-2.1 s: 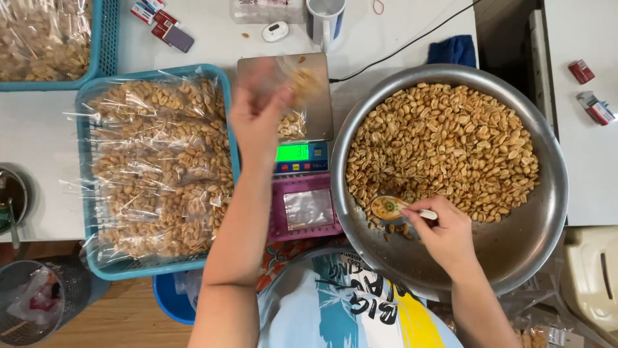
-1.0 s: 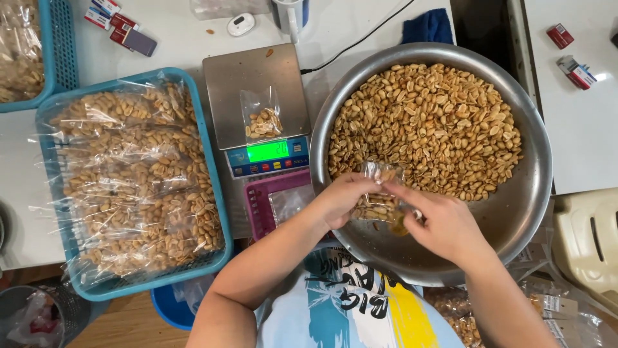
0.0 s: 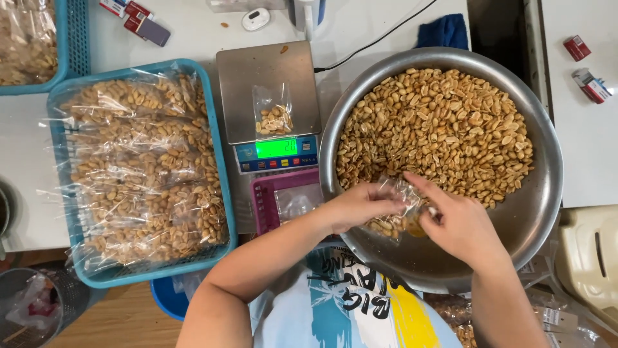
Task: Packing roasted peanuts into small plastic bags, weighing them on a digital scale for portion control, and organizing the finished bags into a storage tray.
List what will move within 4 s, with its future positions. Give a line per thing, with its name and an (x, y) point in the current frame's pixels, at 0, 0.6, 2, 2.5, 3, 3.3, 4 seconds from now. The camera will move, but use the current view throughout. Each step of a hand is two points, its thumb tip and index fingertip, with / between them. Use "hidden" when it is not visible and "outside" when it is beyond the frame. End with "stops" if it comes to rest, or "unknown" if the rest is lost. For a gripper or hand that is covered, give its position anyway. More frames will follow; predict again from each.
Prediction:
white plastic spoon: (423, 220) (402, 209) (420, 214) (418, 202) (368, 167) (365, 166) (438, 163)
small clear bag of peanuts: (394, 209) (261, 101) (266, 109) (253, 101) (255, 66) (286, 111) (366, 176)
small clear bag of peanuts: (273, 113) (273, 113) (393, 196) (267, 115) (264, 103) stops
left hand: (402, 206)/(405, 206) (240, 76)/(240, 65) (402, 182)/(408, 180) (248, 98)/(250, 102) (234, 69)/(212, 49) (297, 126)/(254, 93) (360, 198)/(364, 151)
right hand: (428, 215)/(405, 180) (410, 206)/(408, 178) (425, 209)/(409, 174) (423, 201)/(418, 189) (371, 171)/(370, 165) (375, 164)/(372, 162) (457, 173)/(448, 167)

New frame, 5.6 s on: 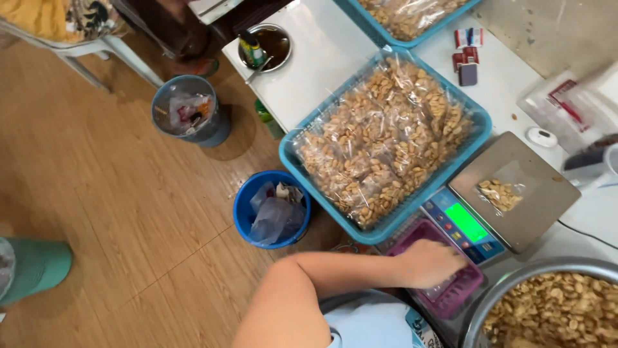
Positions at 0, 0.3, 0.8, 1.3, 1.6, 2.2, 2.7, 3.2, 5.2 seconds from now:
white plastic spoon: hidden (539, 343) (543, 327) outside outside outside outside outside hidden
small clear bag of peanuts: (502, 193) (502, 193) (502, 193) (502, 193) (502, 193) (502, 193) (499, 150) (390, 102) hidden
small clear bag of peanuts: hidden hidden hidden (487, 303) (530, 323) (567, 314) (502, 199) stops
left hand: (453, 266)/(452, 264) (444, 265)/(448, 259) (444, 264)/(451, 262) (493, 295)/(492, 290) (535, 317)/(522, 313) (580, 309)/(585, 321) (487, 139)/(508, 139) (384, 85)/(384, 85) (445, 261)/(440, 268)

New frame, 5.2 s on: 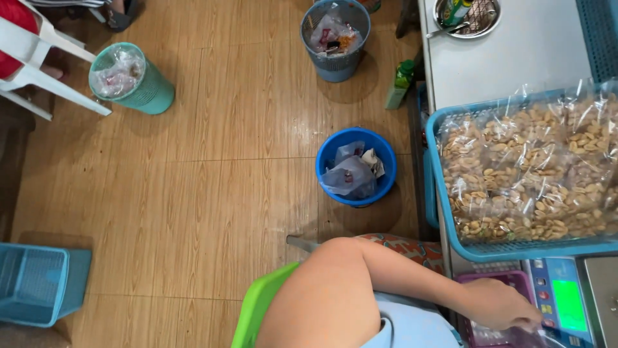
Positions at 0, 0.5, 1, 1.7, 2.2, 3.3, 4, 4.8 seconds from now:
small clear bag of peanuts: (543, 337) (536, 343) (534, 342) outside outside outside outside outside
left hand: (526, 323)/(516, 325) (531, 332)/(527, 337) (533, 334)/(523, 333) outside outside outside outside outside

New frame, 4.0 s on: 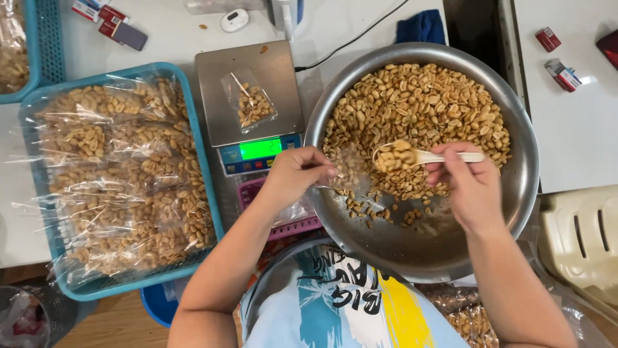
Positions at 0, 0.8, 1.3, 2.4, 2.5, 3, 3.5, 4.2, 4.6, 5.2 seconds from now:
white plastic spoon: (419, 157) (462, 153) (388, 183) (414, 210) (413, 205) (408, 211) (358, 157) (368, 171) (392, 164) (385, 158)
small clear bag of peanuts: (252, 102) (252, 102) (214, 69) (388, 208) (379, 201) (257, 112) (250, 103) stops
small clear bag of peanuts: (346, 170) (313, 130) (245, 98) (245, 98) (245, 98) (245, 98) (217, 54) (280, 142) (355, 177) (101, 135)
left hand: (335, 172)/(333, 165) (321, 122)/(317, 122) (208, 70)/(192, 58) (401, 205)/(401, 199) (388, 195)/(390, 194) (255, 92)/(260, 91) (209, 57)/(160, 32) (295, 156)/(278, 127) (354, 203)/(346, 144) (81, 129)/(78, 124)
right hand: (451, 147)/(438, 148) (491, 176)/(487, 165) (405, 191)/(399, 181) (412, 199)/(404, 162) (416, 193)/(410, 160) (413, 200)/(408, 176) (366, 158)/(363, 155) (382, 163)/(377, 164) (408, 185)/(401, 179) (400, 171)/(399, 165)

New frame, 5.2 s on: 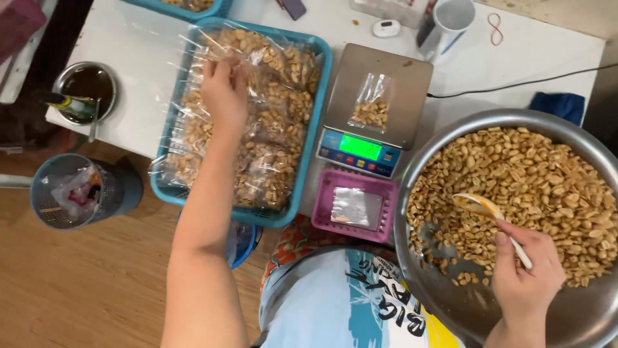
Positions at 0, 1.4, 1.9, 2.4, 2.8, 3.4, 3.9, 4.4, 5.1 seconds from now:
white plastic spoon: (491, 213) (476, 192) (479, 222) (498, 226) (515, 235) (549, 236) (465, 235) (477, 266) (487, 264)
small clear bag of peanuts: (371, 106) (371, 106) (371, 106) (371, 106) (371, 106) (371, 106) (441, 118) (467, 219) (472, 241)
small clear bag of peanuts: hidden hidden hidden (410, 197) (460, 216) (386, 121) (386, 118) stops
left hand: (240, 65)/(239, 61) (366, 205)/(366, 201) (356, 200)/(361, 204) (402, 208)/(404, 196) (457, 225)/(464, 209) (385, 101)/(390, 100) (425, 113)/(416, 90) (467, 232)/(475, 211) (477, 227)/(468, 228)
right hand: (501, 232)/(502, 225) (485, 187)/(475, 186) (500, 220)/(487, 218) (529, 226)/(510, 223) (543, 238)/(530, 234) (567, 262)/(563, 253) (476, 243)/(472, 238) (482, 259)/(474, 244) (493, 257)/(509, 222)

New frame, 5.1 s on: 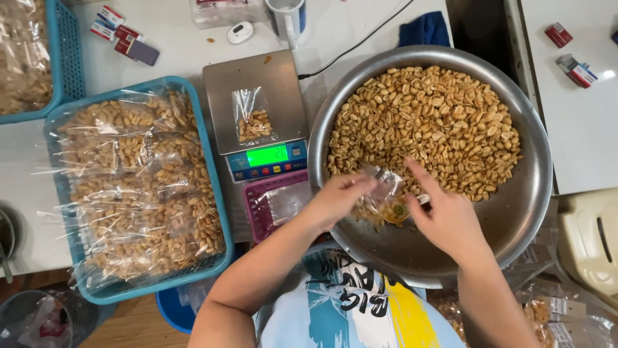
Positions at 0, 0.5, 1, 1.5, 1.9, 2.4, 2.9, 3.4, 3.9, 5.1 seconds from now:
white plastic spoon: (404, 208) (393, 209) (384, 211) (393, 217) (418, 208) (391, 207) (355, 158) (368, 167) (415, 163) (401, 176)
small clear bag of peanuts: (379, 196) (251, 118) (243, 118) (243, 118) (243, 118) (243, 118) (227, 103) (228, 129) (371, 174) (88, 173)
small clear bag of peanuts: (252, 118) (252, 118) (318, 140) (367, 187) (385, 208) (259, 121) (258, 130) stops
left hand: (379, 181)/(379, 181) (242, 96)/(229, 83) (310, 133)/(301, 126) (377, 190)/(380, 168) (393, 200)/(395, 198) (246, 93)/(243, 87) (216, 86)/(222, 85) (210, 100)/(224, 94) (376, 195)/(365, 136) (130, 156)/(120, 140)
right hand: (407, 199)/(403, 162) (398, 203)/(398, 174) (387, 205)/(383, 182) (396, 209)/(380, 196) (415, 202)/(408, 170) (396, 208)/(388, 201) (360, 162)/(358, 156) (382, 161)/(373, 163) (426, 181)/(419, 176) (417, 186)/(414, 179)

